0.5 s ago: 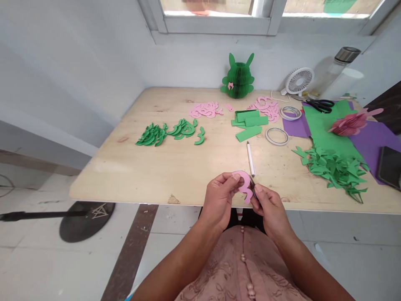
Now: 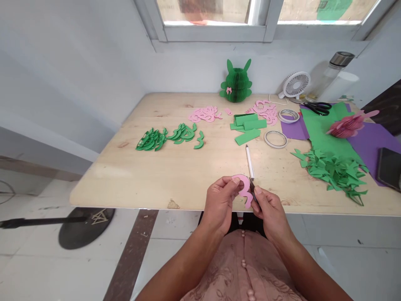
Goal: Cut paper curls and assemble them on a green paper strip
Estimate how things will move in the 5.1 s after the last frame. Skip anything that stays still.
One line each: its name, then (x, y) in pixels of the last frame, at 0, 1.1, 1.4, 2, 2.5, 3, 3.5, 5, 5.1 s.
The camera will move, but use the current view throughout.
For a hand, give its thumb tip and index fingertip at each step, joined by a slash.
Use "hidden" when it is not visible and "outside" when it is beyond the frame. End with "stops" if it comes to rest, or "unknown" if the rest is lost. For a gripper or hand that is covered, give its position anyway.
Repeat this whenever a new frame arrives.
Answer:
right hand: (255, 187)/(256, 206) (254, 187)/(253, 206) (255, 187)/(254, 206) (254, 187)/(255, 207) (255, 188)/(259, 209) (255, 189)/(253, 206) (255, 189)/(247, 201) stops

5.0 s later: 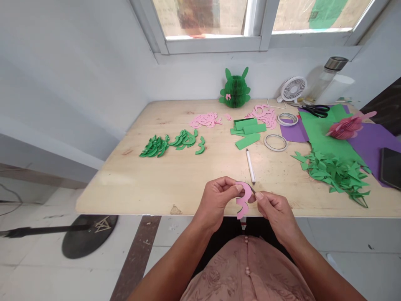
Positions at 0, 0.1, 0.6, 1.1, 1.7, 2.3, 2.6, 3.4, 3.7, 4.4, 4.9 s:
pink and green curved paper cutout: (245, 198) (244, 198) (244, 200) (243, 201) (243, 201) (243, 205) stops
left hand: (246, 186)/(241, 191) (247, 187)/(242, 191) (248, 188)/(242, 192) (249, 189)/(243, 193) (250, 191)/(243, 194) (252, 196)/(247, 198) (252, 198)/(247, 200) (254, 201)/(247, 201) (255, 202)/(247, 202) (257, 201)/(248, 202) (256, 199)/(247, 199)

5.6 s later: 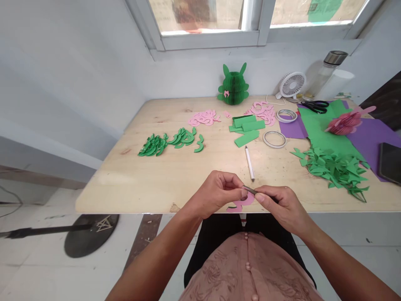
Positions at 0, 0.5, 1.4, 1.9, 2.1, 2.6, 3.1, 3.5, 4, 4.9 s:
pink and green curved paper cutout: (242, 202) (242, 203) (243, 204) (242, 204) (242, 203) (243, 203) (242, 204) (241, 204) (241, 203) (251, 213)
small thread snips: (256, 192) (256, 193) (257, 194) (257, 194) (257, 194) (258, 193) (257, 194) (257, 194) (259, 186) (267, 196)
right hand: (255, 195)/(252, 207) (255, 197)/(247, 204) (256, 197)/(248, 204) (256, 198)/(250, 207) (256, 196)/(249, 204) (256, 197)/(246, 199) (256, 197)/(249, 203) (255, 197)/(250, 204) (258, 190)/(254, 199) (253, 201)/(256, 207)

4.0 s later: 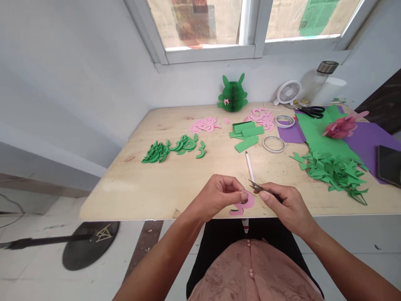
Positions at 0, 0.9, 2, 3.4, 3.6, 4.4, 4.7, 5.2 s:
pink and green curved paper cutout: (242, 206) (253, 216) (261, 230) (321, 212) (327, 211) (336, 213) (345, 216) (352, 217)
small thread snips: (260, 189) (267, 200) (283, 218) (359, 218) (365, 216) (379, 222) (388, 227) (399, 228)
left hand: (252, 198)/(247, 200) (252, 196)/(249, 201) (267, 245)/(259, 239) (256, 221)/(257, 200) (278, 243)/(278, 213) (315, 244)/(316, 218) (266, 187)/(269, 179) (292, 181)/(282, 164)
right hand: (259, 193)/(255, 202) (255, 204)/(257, 210) (267, 225)/(269, 226) (332, 208)/(337, 219) (339, 207)/(346, 220) (352, 209)/(366, 234) (358, 211)/(366, 230) (365, 214)/(371, 228)

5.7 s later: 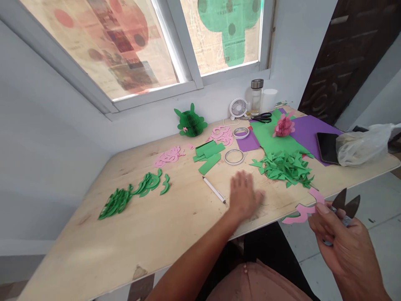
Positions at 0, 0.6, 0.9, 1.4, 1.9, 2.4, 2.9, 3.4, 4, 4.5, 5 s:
pink and green curved paper cutout: (305, 210) (302, 213) (287, 213) (240, 206) (220, 197) (220, 196) (215, 204) (207, 210) (211, 211) stops
small thread snips: (343, 212) (338, 213) (318, 209) (261, 194) (243, 199) (242, 193) (237, 193) (231, 191) (232, 194) stops
white pen: (214, 190) (216, 187) (247, 181) (241, 178) stops
left hand: (265, 197)/(255, 180) (219, 198)/(226, 195) (251, 193)/(254, 192) (242, 217)/(241, 210) (213, 211)/(219, 205) (214, 210)/(217, 203) (200, 202)/(207, 197) (209, 204)/(209, 207) (210, 205)/(211, 209) stops
right hand: (315, 202)/(333, 223) (309, 205)/(327, 223) (293, 205)/(302, 213) (246, 197)/(252, 199) (229, 200)/(232, 201) (229, 194)/(235, 202) (224, 199)/(231, 204) (220, 196)/(223, 201) (220, 200)/(224, 204) stops

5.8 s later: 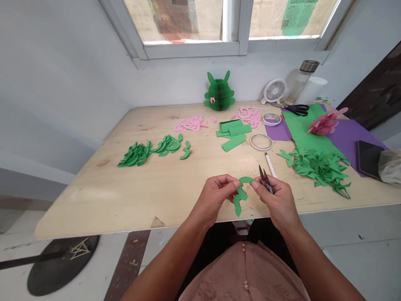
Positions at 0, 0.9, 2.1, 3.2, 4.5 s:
small thread snips: (265, 180) (265, 180) (264, 178) (254, 183) (255, 181)
left hand: (243, 183)/(242, 190) (241, 183)/(241, 190) (243, 191)/(241, 197) (240, 187)/(240, 193) (239, 190)/(238, 196)
right hand: (252, 182)/(253, 188) (251, 182)/(254, 188) (251, 181)/(252, 186) (243, 188)/(245, 197) (244, 186)/(247, 192)

